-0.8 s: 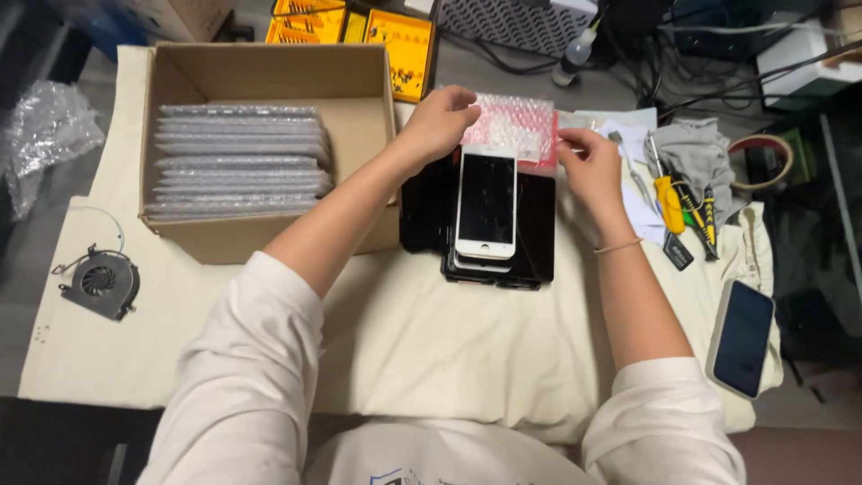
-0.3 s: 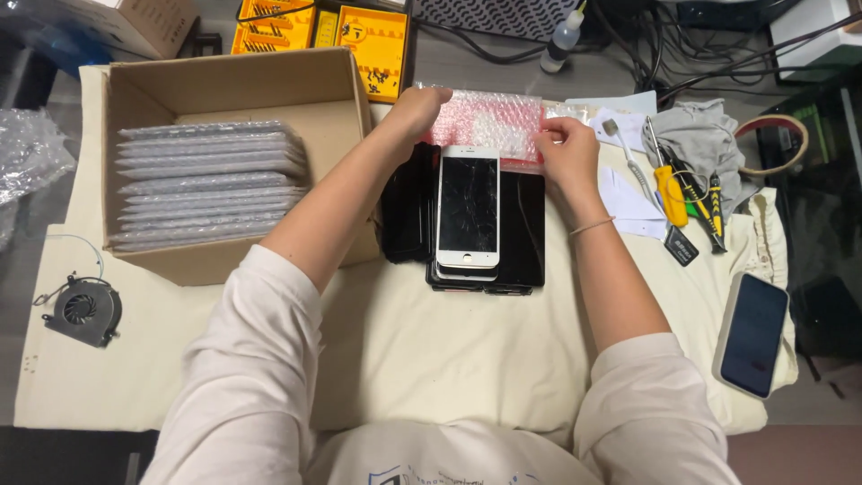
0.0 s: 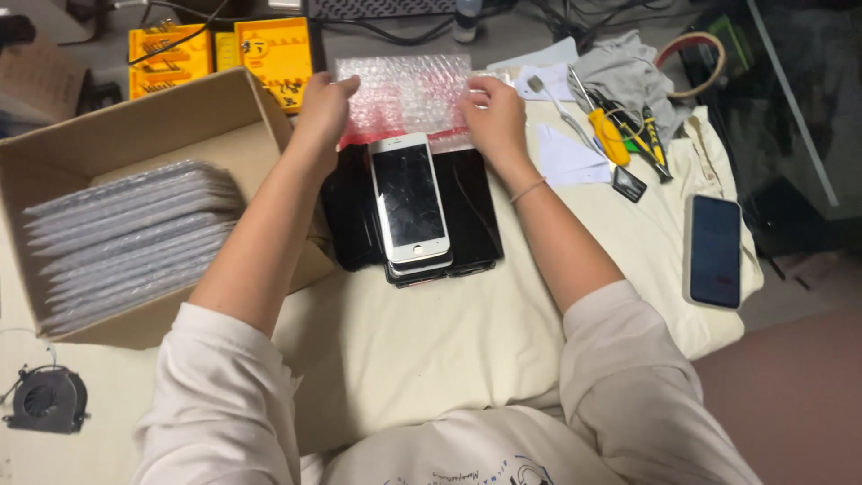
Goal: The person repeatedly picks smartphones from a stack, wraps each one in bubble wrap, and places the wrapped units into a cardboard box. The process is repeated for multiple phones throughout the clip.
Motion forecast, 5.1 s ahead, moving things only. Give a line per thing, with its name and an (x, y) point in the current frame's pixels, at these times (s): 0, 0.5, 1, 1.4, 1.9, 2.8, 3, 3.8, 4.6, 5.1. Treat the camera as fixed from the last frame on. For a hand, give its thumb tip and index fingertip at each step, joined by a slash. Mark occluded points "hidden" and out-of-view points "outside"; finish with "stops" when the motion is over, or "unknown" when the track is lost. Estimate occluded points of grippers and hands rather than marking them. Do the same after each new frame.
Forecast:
clear bubble wrap pouch: (405, 94) (387, 119) (409, 314) (398, 360) (351, 361) (351, 376) stops
white-framed phone screen: (409, 197) (409, 197) (409, 197) (409, 197) (409, 197) (416, 200) (414, 201) (401, 273) (431, 307) (496, 294)
left hand: (354, 78)/(329, 73) (311, 151)/(272, 95) (354, 354)/(335, 311) (409, 418)/(394, 331) (361, 396)/(351, 323) (368, 397)/(358, 319) (381, 416)/(364, 316) (292, 287)/(394, 269) (338, 301)/(391, 291) (404, 411)/(388, 319)
right hand: (463, 99)/(467, 82) (467, 135)/(478, 125) (477, 319)/(468, 299) (461, 354)/(465, 353) (464, 271)/(463, 264) (455, 229)/(465, 227) (457, 229)/(465, 226) (483, 295)/(487, 304) (531, 306)/(501, 239) (594, 320)/(566, 267)

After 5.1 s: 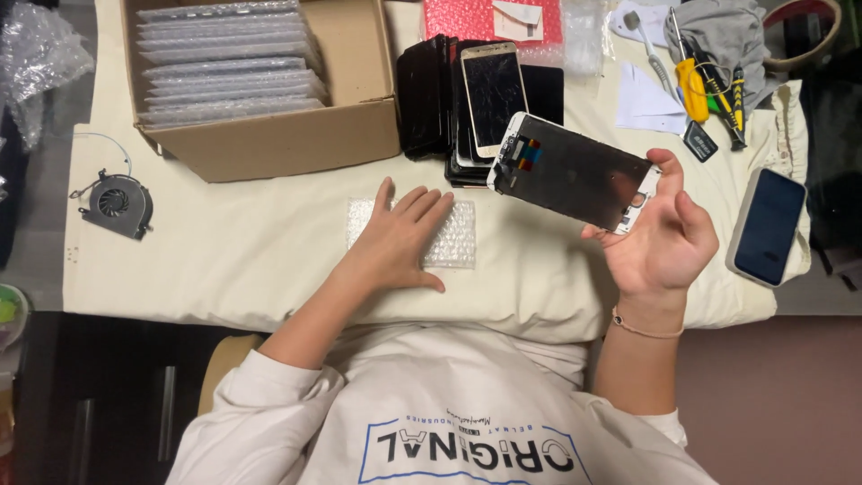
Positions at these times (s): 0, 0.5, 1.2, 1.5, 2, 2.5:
clear bubble wrap pouch: (411, 233) (378, 181) (405, 183) (418, 180) (435, 169) (426, 173)
white-framed phone screen: (574, 174) (554, 198) (525, 195) (513, 192) (513, 174) (477, 180)
left hand: (441, 294)/(449, 199) (419, 233)/(428, 137) (441, 242)/(465, 143) (453, 244)/(481, 137) (353, 169)/(370, 145) (370, 188)/(370, 151)
right hand: (676, 198)/(653, 156) (653, 197)/(629, 161) (628, 195)/(601, 159) (614, 190)/(588, 154) (614, 180)/(592, 135) (571, 177)/(556, 132)

